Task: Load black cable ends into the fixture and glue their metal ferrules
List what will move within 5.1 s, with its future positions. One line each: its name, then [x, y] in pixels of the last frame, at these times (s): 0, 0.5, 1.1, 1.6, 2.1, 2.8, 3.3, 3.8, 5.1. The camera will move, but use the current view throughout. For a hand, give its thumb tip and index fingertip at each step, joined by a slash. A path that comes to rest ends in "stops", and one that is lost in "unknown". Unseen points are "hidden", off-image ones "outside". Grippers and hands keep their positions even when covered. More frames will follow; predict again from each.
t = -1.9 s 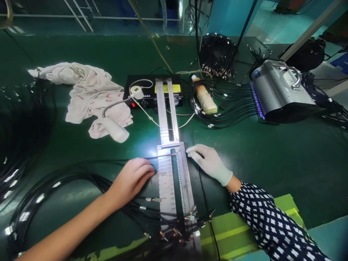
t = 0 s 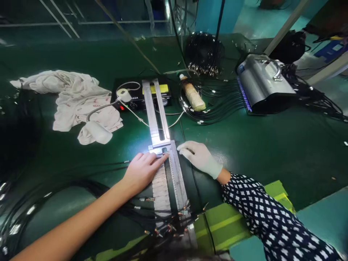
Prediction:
black cable with metal ferrule: hidden [142, 199] [130, 177] [158, 173] [140, 176] [123, 175] [143, 181] [150, 178] [157, 162]
left hand: [157, 162]/[166, 155] [142, 198]/[143, 197] [130, 189]/[133, 177] [160, 176]/[163, 177] [136, 181]/[142, 175] [121, 179]/[125, 173] [129, 186]/[134, 180] [141, 182]/[147, 178] [149, 170]/[159, 160]
right hand: [182, 150]/[178, 152] [182, 159]/[178, 162] [182, 159]/[178, 162] [167, 182]/[172, 176] [166, 174]/[171, 178] [160, 174]/[163, 178] [151, 182]/[160, 183] [174, 163]/[170, 156] [178, 157]/[176, 154]

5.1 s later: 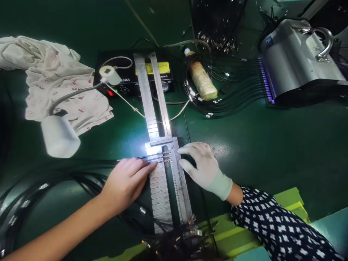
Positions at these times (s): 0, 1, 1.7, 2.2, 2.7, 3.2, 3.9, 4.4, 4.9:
black cable with metal ferrule: hidden hidden [152, 176] [151, 176] [156, 166] stops
left hand: [146, 173]/[157, 162] [152, 170]/[162, 162] [116, 190]/[125, 183] [138, 183]/[145, 177] [147, 173]/[157, 167] [148, 174]/[157, 167] [148, 175]/[159, 167] [154, 177]/[166, 166] [117, 213]/[117, 203]
right hand: [181, 158]/[178, 154] [182, 157]/[178, 155] [186, 168]/[181, 167] [185, 167]/[181, 168] [184, 167]/[181, 166] [184, 167]/[182, 167] [184, 165]/[182, 167] [179, 170]/[177, 159] [176, 171]/[173, 158]

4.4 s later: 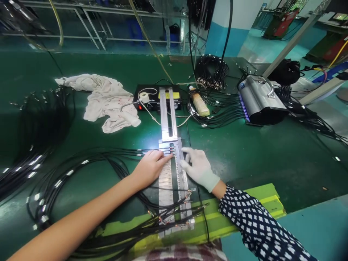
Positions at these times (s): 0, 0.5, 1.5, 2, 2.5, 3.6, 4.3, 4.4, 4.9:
black cable with metal ferrule: hidden [154, 189] [164, 166] [164, 159] stops
black cable with metal ferrule: hidden hidden hidden hidden hidden hidden [140, 210] [141, 211] [165, 171]
left hand: [163, 162]/[171, 156] [132, 187]/[132, 181] [163, 168]/[165, 168] [154, 162]/[162, 160] [154, 164]/[162, 160] [148, 166]/[161, 160] [135, 205]/[140, 207] [135, 201]/[138, 206] [151, 177]/[152, 179]
right hand: [181, 161]/[180, 153] [178, 160]/[177, 152] [186, 163]/[182, 158] stops

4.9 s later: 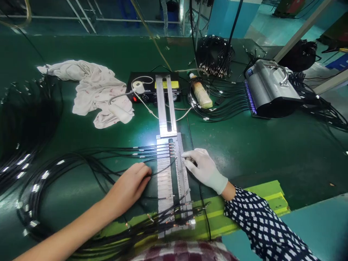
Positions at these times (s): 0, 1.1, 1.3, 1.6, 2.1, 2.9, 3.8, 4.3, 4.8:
black cable with metal ferrule: [164, 169] [164, 163] stops
left hand: [150, 176]/[151, 177] [151, 166]/[160, 162] [150, 166]/[160, 161] [150, 165]/[160, 160] [153, 166]/[161, 160] [159, 168]/[169, 160] [152, 170]/[162, 166] stops

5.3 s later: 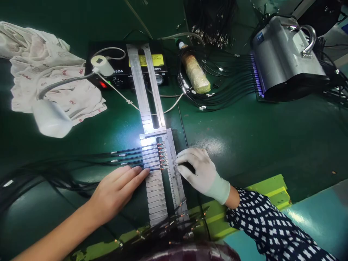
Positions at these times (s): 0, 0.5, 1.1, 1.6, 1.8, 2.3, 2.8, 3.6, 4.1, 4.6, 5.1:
black cable with metal ferrule: hidden hidden hidden hidden [136, 214] [140, 202] [152, 179] [153, 177] [150, 181] [151, 177] [151, 177]
black cable with metal ferrule: hidden hidden hidden hidden hidden hidden hidden hidden hidden [107, 211] [154, 179]
left hand: [134, 182]/[148, 171] [132, 184]/[146, 173] [154, 176]/[163, 167] [148, 177]/[157, 170] [130, 209]/[139, 205] [134, 199]/[138, 198] [147, 182]/[151, 181] [145, 183]/[155, 176] [142, 191]/[154, 179] [92, 223]/[107, 213] [135, 193]/[151, 181]

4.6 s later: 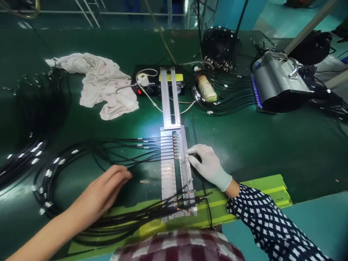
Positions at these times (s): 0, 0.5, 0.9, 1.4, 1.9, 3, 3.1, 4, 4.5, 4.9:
black cable with metal ferrule: [133, 178] [168, 163] [168, 163] [168, 162] [168, 161] [169, 155] stops
black cable with metal ferrule: hidden hidden hidden hidden hidden hidden hidden [159, 170] [167, 159] [169, 158]
looped bundle of black cables: [48, 175] [48, 175] [48, 175] [48, 175] [48, 175] [46, 170] [43, 173] [47, 161] stops
left hand: [123, 184]/[133, 179] [153, 169]/[167, 163] [156, 168]/[168, 162] [154, 173]/[167, 162] [159, 177]/[168, 163] [117, 196]/[124, 189] [115, 199]/[120, 198] [152, 173]/[154, 171] [163, 161]/[165, 161] [158, 164]/[169, 159]
right hand: [191, 156]/[188, 155] [190, 156]/[188, 156] [190, 155]/[189, 156] [187, 154]/[185, 150] [184, 148]/[182, 141] [196, 148]/[193, 142] [195, 148]/[192, 143] [195, 149]/[191, 144] stops

